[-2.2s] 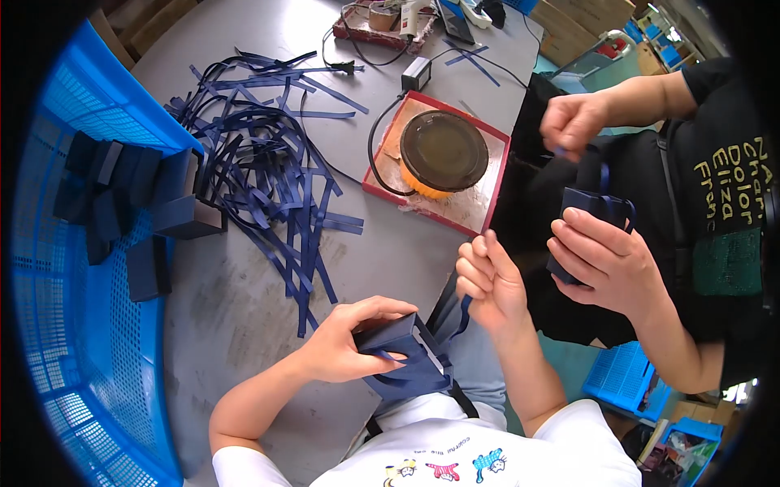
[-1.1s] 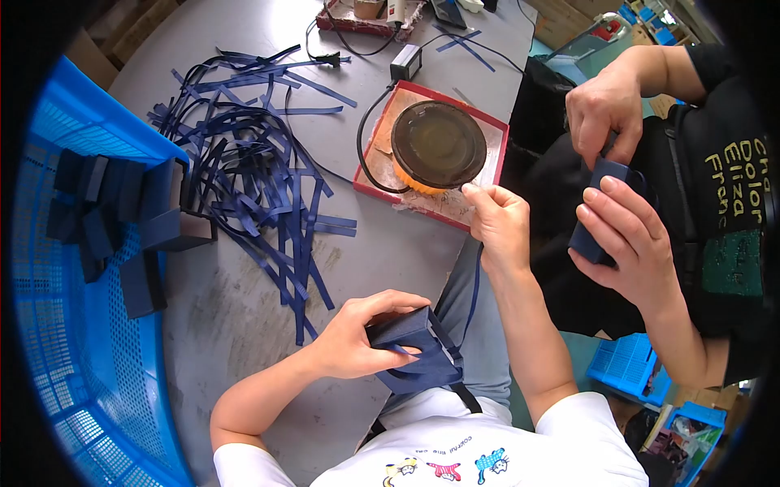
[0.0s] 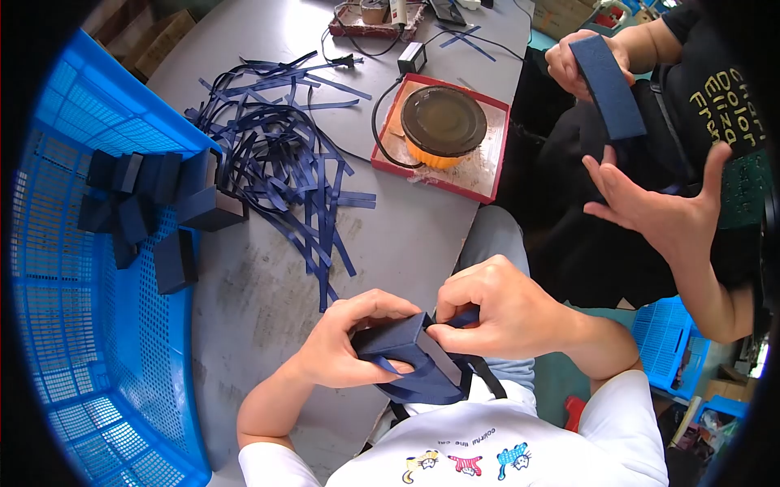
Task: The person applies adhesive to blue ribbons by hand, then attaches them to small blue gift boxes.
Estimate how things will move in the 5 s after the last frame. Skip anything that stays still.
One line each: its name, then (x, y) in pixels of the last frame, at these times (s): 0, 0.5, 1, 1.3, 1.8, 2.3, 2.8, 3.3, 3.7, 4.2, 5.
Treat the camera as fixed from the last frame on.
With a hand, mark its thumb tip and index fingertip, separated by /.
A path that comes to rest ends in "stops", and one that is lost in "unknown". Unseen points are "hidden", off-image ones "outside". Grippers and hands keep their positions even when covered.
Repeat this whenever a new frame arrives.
small navy gift box: (412, 357) (411, 354) (403, 353) (349, 407) outside hidden hidden hidden hidden hidden hidden
small navy gift box: (174, 261) (174, 261) (174, 261) (174, 261) (174, 261) (181, 260) (223, 331) (304, 375) (361, 402) (379, 427) (421, 332)
navy ribbon strip: (463, 319) (456, 311) (452, 275) (400, 329) hidden hidden hidden hidden hidden hidden hidden
navy ribbon strip: hidden hidden hidden hidden hidden hidden (317, 287) (320, 289) (366, 271) (411, 290) (504, 208)
left hand: (410, 371)/(418, 312) (409, 363)/(413, 306) (396, 355)/(401, 302) (342, 410)/(343, 365) outside (201, 303)/(162, 258) (229, 354)/(196, 327) (299, 399)/(263, 346) (343, 421)/(338, 360) (367, 440)/(389, 383) (412, 340)/(430, 280)
right hand: (441, 331)/(458, 327) (443, 319)/(454, 310) (466, 257)/(444, 225) (461, 201)/(445, 210) (377, 261)/(380, 261) (383, 264)/(397, 270) (340, 294)/(333, 294) (337, 278)/(336, 277) (377, 222)/(364, 221) (433, 230)/(411, 230) (500, 135)/(499, 151)

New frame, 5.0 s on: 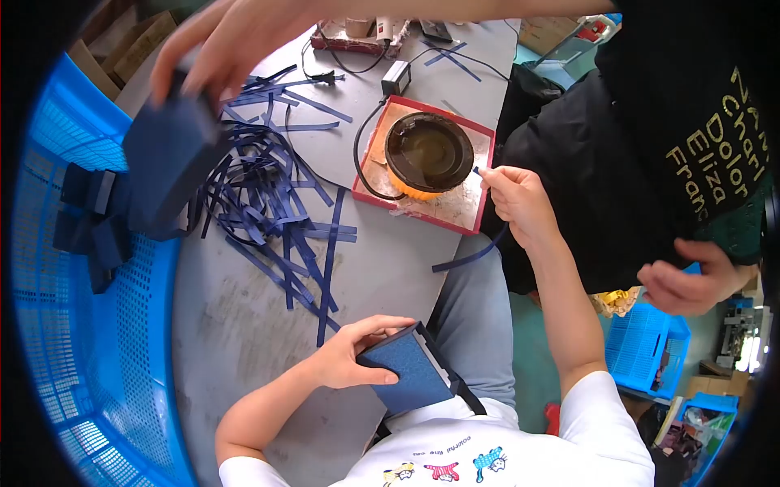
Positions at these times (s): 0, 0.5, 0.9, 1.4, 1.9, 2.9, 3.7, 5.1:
small navy gift box: (407, 369) (407, 366) (398, 359) (397, 361) (394, 384) (392, 353) (410, 320) (413, 362)
navy ribbon strip: (490, 247) (485, 236) (497, 248) (507, 333) (483, 382) (452, 302) (496, 247) (487, 313)
left hand: (400, 380)/(416, 321) (400, 381)/(415, 318) (389, 373)/(397, 296) (401, 373)/(399, 306) (399, 407)/(401, 334) (393, 365)/(381, 300) (417, 326)/(414, 277) (418, 377)/(416, 312)
right hand: (488, 170)/(487, 187) (474, 167)/(477, 182) (488, 182)/(494, 199) (480, 348)/(489, 351) (461, 396)/(473, 389) (460, 324)/(447, 329) (502, 180)/(495, 192) (456, 333)/(464, 327)

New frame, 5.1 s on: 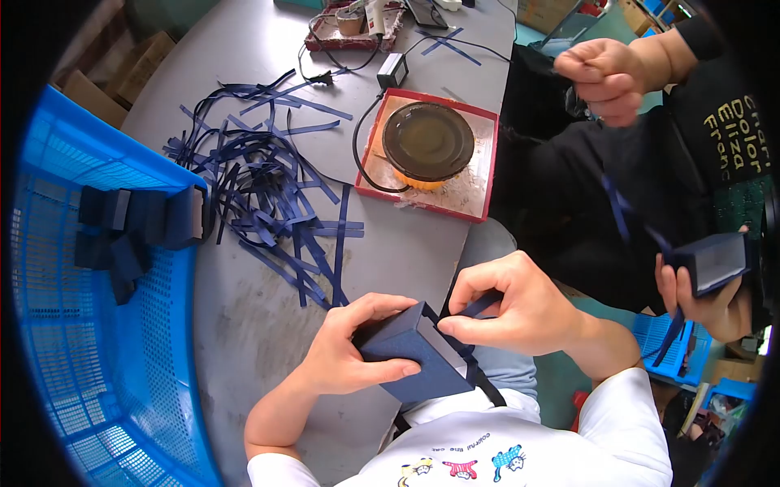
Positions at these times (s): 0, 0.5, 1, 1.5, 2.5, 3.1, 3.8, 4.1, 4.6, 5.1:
small navy gift box: (417, 354) (416, 371) (417, 362) (402, 338) (397, 428) (388, 382) (423, 364) (423, 362) (403, 348) (383, 359)
navy ribbon strip: (483, 303) (472, 322) (458, 303) (406, 262) (383, 440) (354, 382) (391, 352) (391, 349) (364, 339) (336, 359)
navy ribbon strip: (340, 252) (340, 252) (340, 252) (340, 252) (344, 259) (424, 320) (488, 234) (486, 230) (493, 253) (477, 331)
left hand: (419, 370)/(416, 304) (420, 386)/(416, 321) (416, 370)/(410, 309) (392, 362)/(374, 309) (397, 429)/(429, 393) (387, 391)/(392, 326) (416, 366)/(431, 317) (416, 367)/(434, 317) (392, 347)/(399, 294) (377, 371)/(375, 312)
right hand: (453, 325)/(463, 319) (451, 339)/(460, 329) (445, 318)/(455, 301) (445, 362)/(449, 346) (343, 324)/(336, 320) (420, 281)/(413, 277) (486, 153)/(485, 161) (478, 152)/(480, 161) (495, 186)/(497, 196) (445, 358)/(457, 350)

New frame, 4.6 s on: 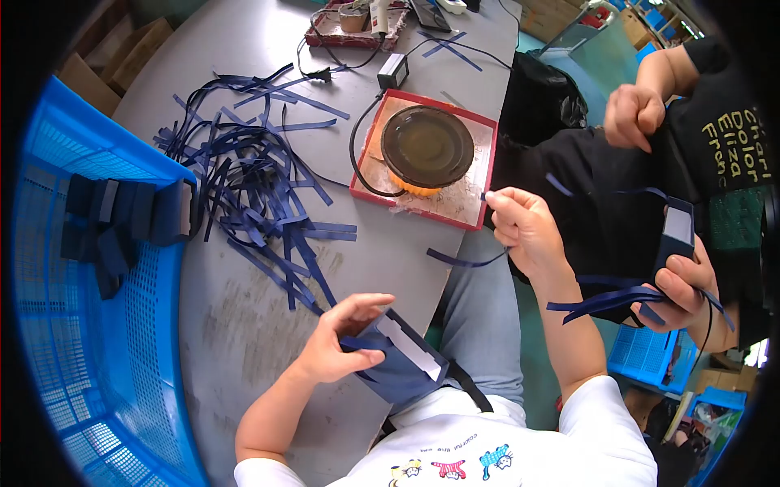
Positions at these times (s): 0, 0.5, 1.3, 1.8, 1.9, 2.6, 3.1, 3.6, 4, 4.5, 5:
small navy gift box: (396, 357) (377, 368) (375, 376) (374, 354) (378, 353) (340, 347) (376, 337) (414, 325) (406, 351) (398, 400) (392, 435)
navy ribbon strip: (356, 347) (328, 368) (326, 380) (317, 356) (321, 354) (299, 345) (339, 335) (380, 323) (365, 344) (351, 390) (349, 431)
navy ribbon strip: (486, 262) (466, 356) (447, 365) (426, 327) (424, 329) (436, 292) (472, 264) (474, 262) (477, 316) (443, 398) (441, 422)
left hand: (385, 356)/(392, 302) (370, 381)/(370, 321) (374, 391)/(371, 330) (363, 363)/(354, 307) (367, 361)/(358, 306) (335, 346)/(326, 306) unknown
right hand: (494, 196)/(496, 206) (441, 370)/(454, 362) (432, 370)/(446, 360) (463, 323)/(457, 333) (442, 323)/(432, 330) (497, 208)/(488, 213) (480, 172)/(480, 182) (472, 172)/(478, 182) (516, 231)/(508, 258) (487, 336)/(488, 351) (418, 422)/(435, 414)

